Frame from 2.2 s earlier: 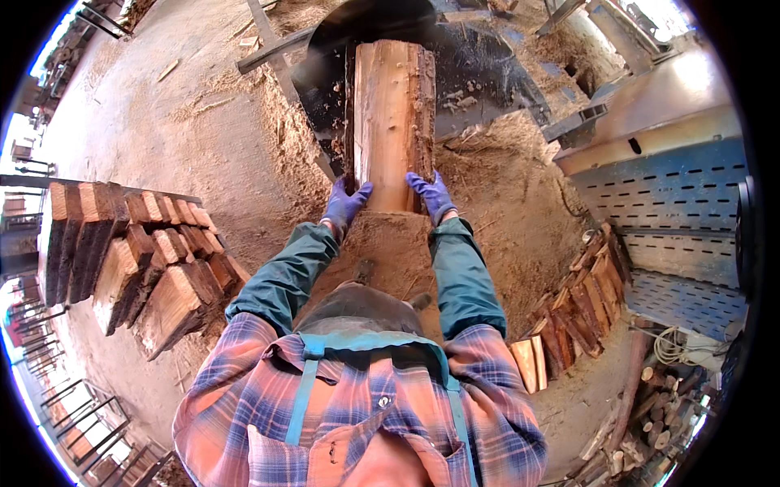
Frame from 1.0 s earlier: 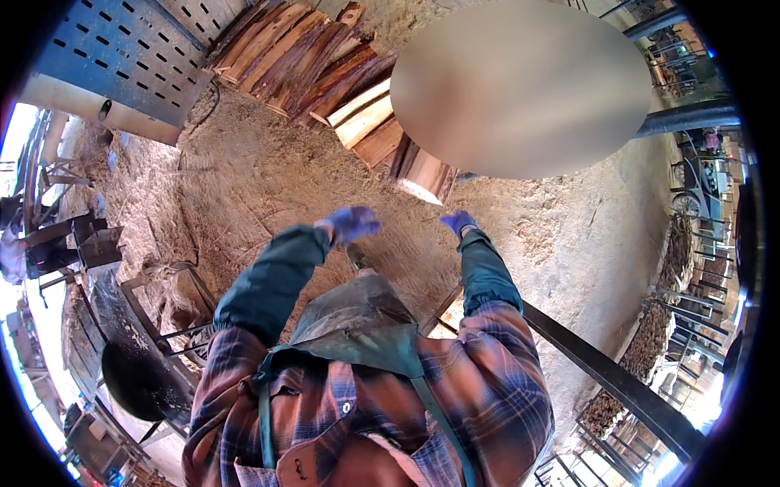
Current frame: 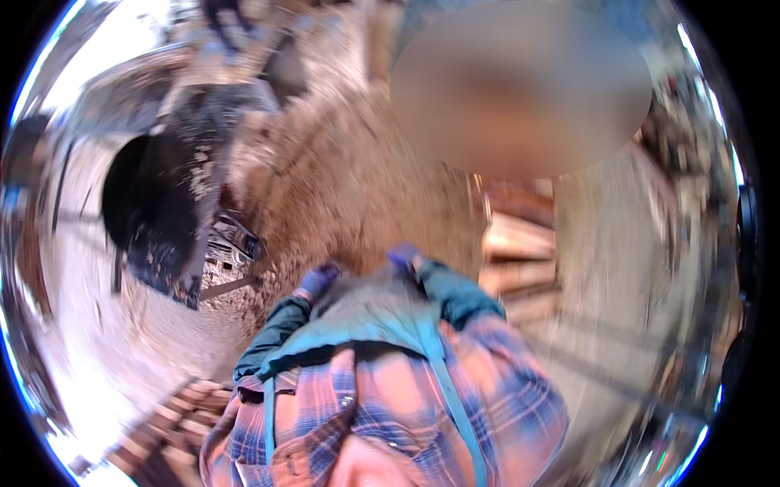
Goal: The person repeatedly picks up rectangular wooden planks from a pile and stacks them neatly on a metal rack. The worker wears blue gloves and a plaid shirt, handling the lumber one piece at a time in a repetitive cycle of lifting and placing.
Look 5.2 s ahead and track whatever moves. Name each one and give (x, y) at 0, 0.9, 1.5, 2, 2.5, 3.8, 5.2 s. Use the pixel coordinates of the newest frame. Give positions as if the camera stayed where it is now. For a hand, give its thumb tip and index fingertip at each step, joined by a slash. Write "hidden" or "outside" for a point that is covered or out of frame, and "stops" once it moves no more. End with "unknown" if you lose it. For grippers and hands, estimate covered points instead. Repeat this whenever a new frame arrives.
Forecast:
dark bark slab with an orange stripe: hidden hidden (115, 101) (115, 101) (202, 93) (154, 186) (427, 163)
left hand: (339, 272)/(339, 269) (344, 251)/(345, 254) (323, 269)/(326, 271) (294, 266)/(295, 268) (252, 208)/(254, 207) (187, 210)/(187, 225) (388, 161)/(403, 159)
right hand: (388, 257)/(390, 260) (384, 233)/(383, 237) (343, 205)/(344, 205) (345, 28)/(342, 33) (223, 66)/(224, 67) (187, 186)/(203, 156) (449, 183)/(453, 169)

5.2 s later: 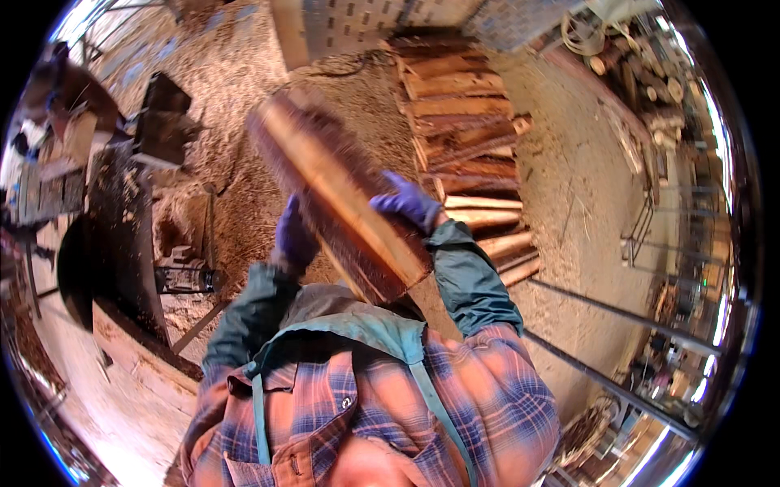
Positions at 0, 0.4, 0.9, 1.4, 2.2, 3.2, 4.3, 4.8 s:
dark bark slab with an orange stripe: (339, 195) (486, 171) hidden hidden (472, 142) stops
thick sawn plank with bark edge: (144, 353) (144, 353) (144, 353) (144, 353) (144, 353) (144, 353) (151, 363) (183, 318)
narrow slab with patchy bark: hidden hidden (126, 197) (175, 177) (482, 175) stops
flat orange sawn plank: hidden hidden (156, 249) (131, 224) (131, 224) (171, 263) (149, 356) (181, 309)
left hand: (297, 197)/(314, 189) (387, 245)/(386, 233) (141, 279)/(127, 281) (166, 276)/(162, 268) (379, 295)/(380, 273) (170, 305)/(164, 301) (159, 396)/(164, 385) (183, 360)/(180, 335)
right hand: (374, 202)/(380, 176) (460, 201)/(461, 198) (207, 213)/(213, 208) (182, 231)/(189, 222) (449, 228)/(443, 233) (228, 280)/(226, 274) (178, 317)/(190, 328) (207, 244)/(223, 255)

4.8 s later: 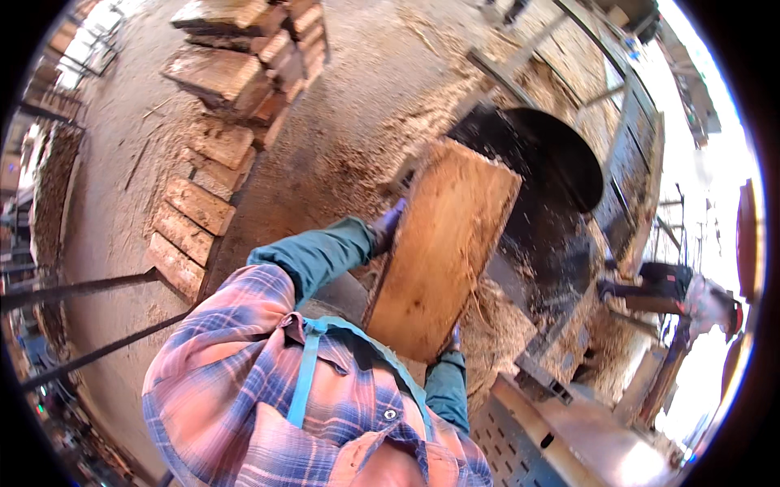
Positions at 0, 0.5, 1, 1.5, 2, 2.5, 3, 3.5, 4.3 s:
thick sawn plank with bark edge: (436, 256) (375, 197) (190, 55) (184, 58) (185, 60) (185, 60) hidden hidden hidden
flat orange sawn plank: (441, 247) (392, 198) (207, 58) (196, 53) (207, 41) stops
left hand: (407, 199)/(425, 216) (333, 164)/(352, 171) (170, 76)/(189, 71) (199, 61)/(185, 80) (278, 136)/(278, 132) (333, 266)/(332, 261) (350, 256)/(354, 253) (391, 295)/(389, 292) (410, 357)/(408, 347)
right hand: (455, 317)/(436, 310) (425, 273)/(415, 270) (273, 35)/(272, 44) (258, 118)/(253, 123) (322, 197)/(318, 201) (364, 315)/(358, 308) (377, 313)/(366, 310) (388, 347)/(386, 340) (414, 379)/(406, 371)

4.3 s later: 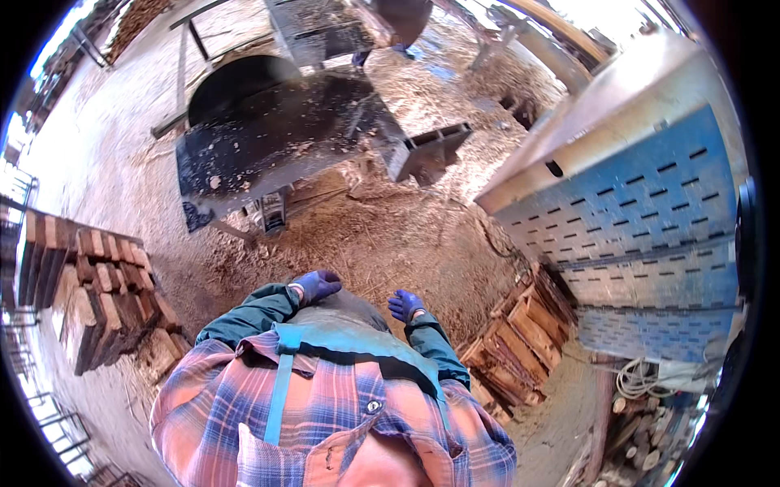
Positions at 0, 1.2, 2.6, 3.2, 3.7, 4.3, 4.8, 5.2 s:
wide knobbly wood slab: hidden (389, 102) (258, 212) (430, 327) (495, 385) stops
sawdust-covered slab with bark edges: hidden hidden hidden (398, 109) (398, 109) (318, 132) (321, 276) (413, 410)
left hand: (341, 288)/(339, 285) (267, 201)/(276, 198) (223, 216)/(228, 208) (428, 338)/(442, 322) (360, 388)/(377, 381) (266, 279)/(269, 271) (301, 233)/(309, 223) (452, 388)/(452, 394)
right hand: (398, 289)/(392, 294) (400, 101)/(405, 107) (287, 212)/(289, 229) (443, 382)/(438, 375) (448, 391)/(440, 382) (347, 173)/(354, 178) (337, 332)/(338, 321) (352, 447)/(363, 445)

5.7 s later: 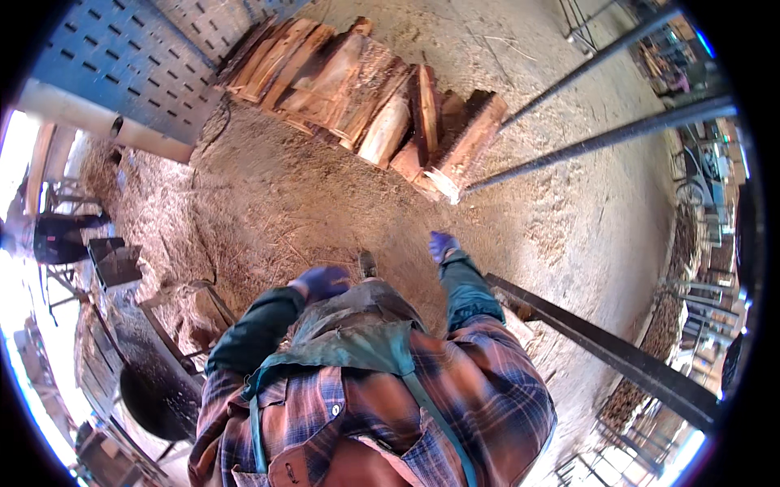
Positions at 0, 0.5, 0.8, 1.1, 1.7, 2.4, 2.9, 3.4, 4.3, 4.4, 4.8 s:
orange slab with dark bark stripes: hidden hidden hidden hidden hidden hidden (79, 370) (79, 370) (131, 332) (141, 338) (172, 361)
left hand: (349, 289)/(348, 276) (295, 313)/(294, 307) (243, 333)/(248, 332) (234, 329)/(241, 329) (212, 310)/(220, 310) (219, 328)/(225, 326) (219, 344)/(223, 339) (154, 321)/(162, 317) (148, 333)/(156, 333) (153, 343)/(162, 342) (188, 382)/(193, 381)
right hand: (431, 230)/(430, 239) (290, 237)/(296, 240) (252, 251)/(260, 254) (229, 294)/(238, 293) (210, 249)/(213, 249) (200, 261)/(210, 260) (111, 171)/(115, 169) (95, 273)/(95, 267) (124, 307)/(120, 295) (129, 312)/(124, 303) (159, 359)/(142, 342)

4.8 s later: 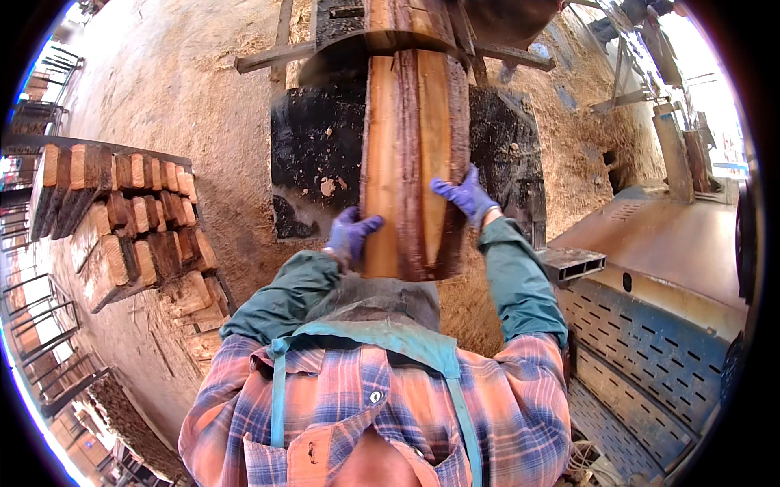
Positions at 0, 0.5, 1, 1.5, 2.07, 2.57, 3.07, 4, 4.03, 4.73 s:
orange slab with dark bark stripes: (414, 164) (345, 198) (445, 331) (565, 363) (565, 363) (565, 363) (565, 363) hidden hidden hidden
rounded orange-brown wood slab: hidden hidden hidden hidden (549, 115) (502, 197) (482, 336) hidden hidden hidden
flat reddish sawn plank: hidden hidden hidden hidden hidden (470, 179) (470, 179) (470, 179) (470, 179) (464, 256)
left hand: (379, 216)/(374, 209) (336, 275)/(342, 276) (453, 386)/(456, 379) (504, 397)/(505, 388) (409, 250)/(409, 238) (452, 255)/(440, 213) (445, 348)/(449, 338) (403, 359)/(401, 343) (401, 354)/(400, 338) (454, 259)/(445, 243)
right hand: (436, 183)/(470, 158) (366, 228)/(375, 194) (493, 394)/(501, 378) (552, 383)/(545, 377) (495, 268)/(496, 257) (480, 236)/(490, 233) (473, 388)/(483, 368) (493, 304)/(478, 292) (489, 291)/(473, 280) (479, 328)/(465, 316)

